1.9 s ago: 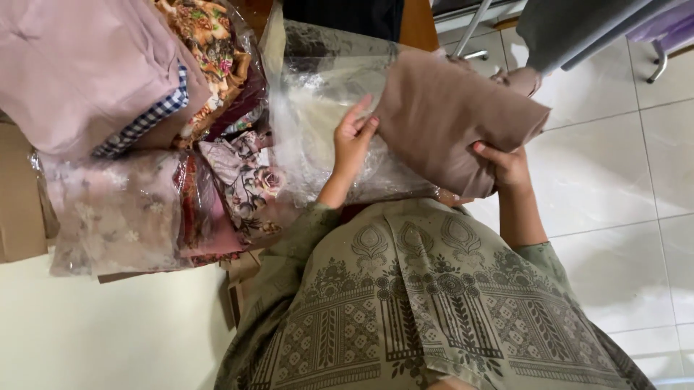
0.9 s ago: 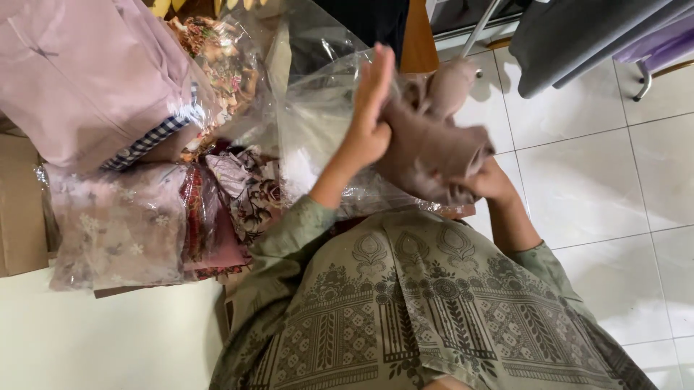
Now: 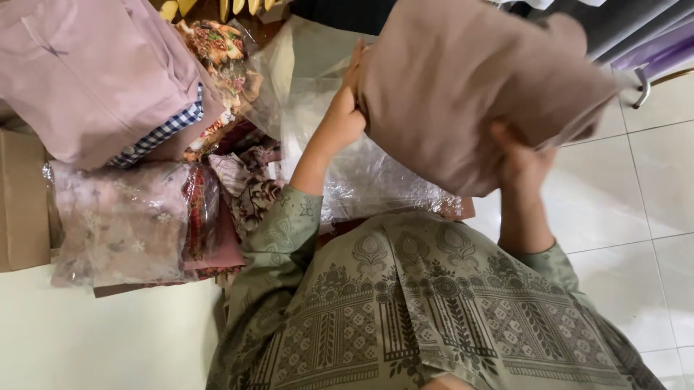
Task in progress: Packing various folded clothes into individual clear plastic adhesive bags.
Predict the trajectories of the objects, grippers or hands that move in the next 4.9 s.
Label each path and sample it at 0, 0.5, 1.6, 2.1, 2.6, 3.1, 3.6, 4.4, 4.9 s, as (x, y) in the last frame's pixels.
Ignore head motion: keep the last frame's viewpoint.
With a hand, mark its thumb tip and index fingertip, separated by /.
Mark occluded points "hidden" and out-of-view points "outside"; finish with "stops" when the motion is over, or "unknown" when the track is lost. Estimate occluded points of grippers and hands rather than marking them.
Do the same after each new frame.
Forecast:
taupe folded garment: (472, 92) (428, 158) (401, 102) (385, 98) (368, 117) (374, 127) (406, 151) (396, 148) (381, 141)
clear plastic adhesive bag: (320, 81) (364, 62) (371, 74) (377, 94) (370, 123) (379, 137) (400, 153) (408, 144) (392, 138)
left hand: (367, 107)/(374, 49) (396, 114)/(423, 64) (422, 176)/(459, 130) (435, 177)/(463, 129) (427, 181)/(458, 161) (309, 156)/(302, 134) (355, 206)/(356, 207) (369, 171)/(353, 150) (361, 167)/(337, 154)
right hand: (501, 128)/(524, 101) (446, 195)/(435, 184) (450, 126)/(437, 126) (415, 117)/(401, 120) (414, 133)/(406, 138) (419, 124)/(403, 126) (473, 133)/(463, 127) (457, 116)/(455, 108) (423, 137)/(421, 126)

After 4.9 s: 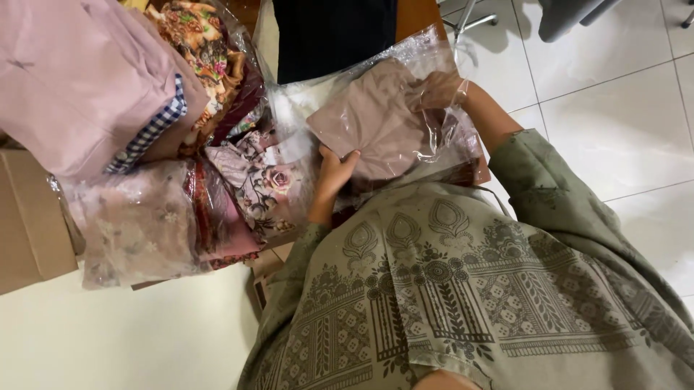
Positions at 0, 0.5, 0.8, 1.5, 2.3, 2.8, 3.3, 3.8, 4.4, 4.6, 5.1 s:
taupe folded garment: (374, 121) (392, 121) (394, 127) (434, 104) (413, 74) (411, 83) (411, 93) (396, 127) (391, 112) stops
clear plastic adhesive bag: (385, 117) (409, 111) (413, 118) (439, 81) (413, 43) (411, 63) (411, 93) (396, 127) (393, 112) stops
left hand: (356, 151)/(330, 140) (343, 133)/(306, 116) (394, 66)/(380, 47) (367, 55)/(371, 55) (320, 60)/(322, 61) (351, 104)/(339, 56) (344, 88)/(341, 90) (340, 115)/(332, 112) (390, 107)/(370, 78) stops
right hand: (417, 112)/(415, 99) (491, 75)/(475, 76) (532, 153)/(526, 143) (526, 93)/(527, 97) (526, 29)/(510, 32) (489, 76)/(500, 34) (500, 56)/(497, 63) (460, 73)/(449, 86) (395, 106)/(398, 75) stops

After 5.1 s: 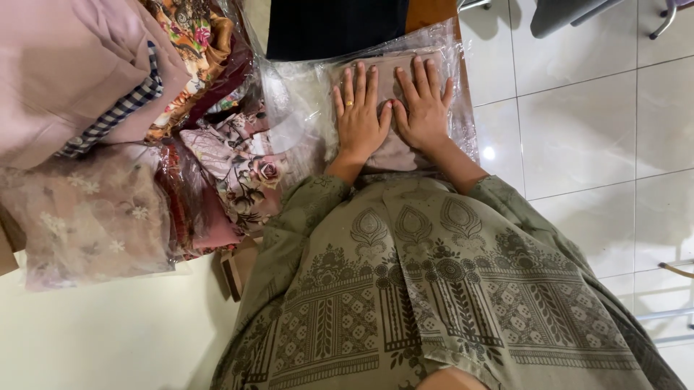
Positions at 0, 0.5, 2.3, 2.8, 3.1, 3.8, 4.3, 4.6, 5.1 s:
taupe folded garment: (390, 108) (390, 108) (94, 264) (69, 284) (72, 276) (44, 260) stops
clear plastic adhesive bag: (393, 108) (393, 108) (93, 267) (68, 285) (71, 279) (45, 261) stops
black folded garment: (336, 27) (336, 27) (336, 27) (336, 27) (336, 27) (336, 27) (336, 27) (336, 27) (315, 19)
clear plastic adhesive bag: hidden hidden hidden hidden hidden (370, 124) (340, 123) (348, 127) (354, 148)
right hand: (395, 101)/(401, 68) (396, 101)/(401, 68) (159, 224)/(159, 219) (137, 223)/(141, 215) (145, 211)/(151, 209) (375, 157)/(389, 124) (349, 153)/(351, 147) (364, 129)/(363, 125) outside

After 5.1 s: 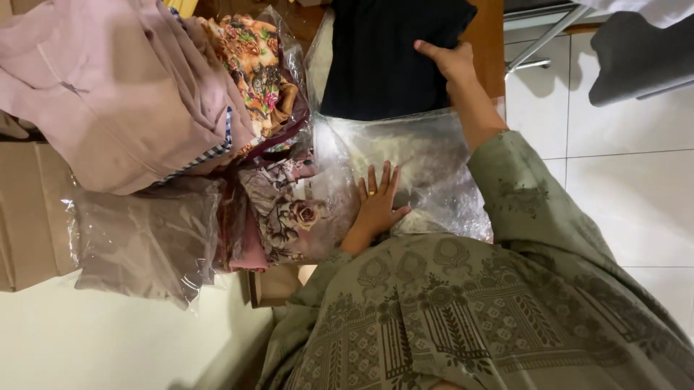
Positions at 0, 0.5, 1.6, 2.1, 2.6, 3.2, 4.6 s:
black folded garment: (390, 56) (380, 57) (382, 62) (384, 62) (379, 67) (604, 147) (436, 192)
left hand: (412, 209)/(397, 169) (413, 206)/(396, 168) (414, 209)/(398, 171) (413, 210)/(397, 171) (413, 210)/(398, 171) (366, 149)/(395, 127) (458, 207)/(475, 173)
right hand: (418, 43)/(441, 38) (370, 82)/(417, 46) (397, 70)/(436, 52) (397, 67)/(451, 51) (391, 80)/(402, 62) (623, 198)/(635, 142) (463, 205)/(475, 190)

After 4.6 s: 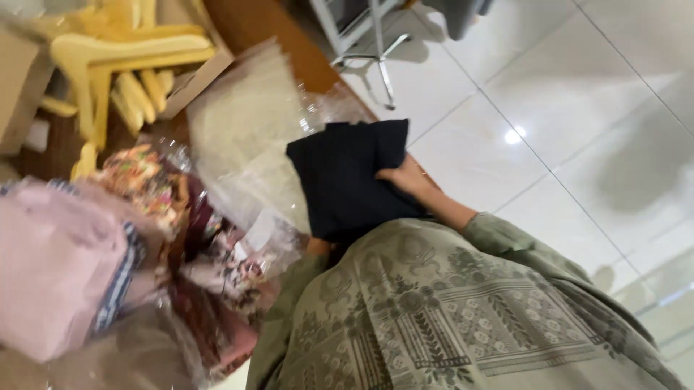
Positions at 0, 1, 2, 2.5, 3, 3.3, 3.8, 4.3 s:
black folded garment: (352, 179) (355, 185) (433, 141) (411, 166) (383, 145) (373, 136) (349, 149) (353, 124)
clear plastic adhesive bag: (298, 173) (298, 173) (310, 179) (293, 172) (289, 177) (274, 184) (263, 184) (257, 150)
left hand: (357, 182)/(354, 146) (328, 193)/(326, 172) (319, 160)/(314, 161) (313, 170)/(320, 156) (341, 177)/(328, 152) (325, 186)/(299, 150) (330, 185)/(322, 143) (361, 188)/(361, 152)
right hand: (380, 175)/(384, 155) (385, 185)/(384, 170) (488, 150)/(467, 132) (461, 158)/(431, 143) (420, 139)/(399, 140) (393, 144)/(386, 137) (363, 162)/(359, 141) (390, 124)/(373, 126)

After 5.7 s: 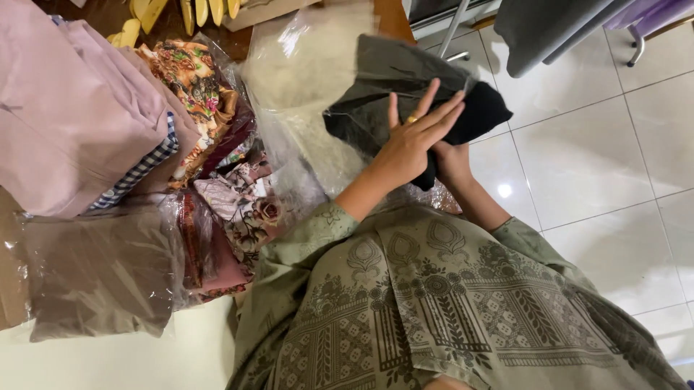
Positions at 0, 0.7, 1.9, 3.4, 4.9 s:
black folded garment: (414, 103) (417, 78) (379, 106) (355, 112) (400, 132)
clear plastic adhesive bag: (363, 87) (395, 73) (389, 118) (369, 122) (414, 131)
left hand: (418, 130)/(465, 104) (435, 162)/(480, 143) (473, 140)/(471, 141) (436, 192)/(444, 190) (400, 109)/(394, 81)
right hand: (433, 131)/(436, 112) (471, 100)/(458, 91) (420, 141)/(414, 124) (386, 108)/(380, 94) (525, 108)/(544, 100)

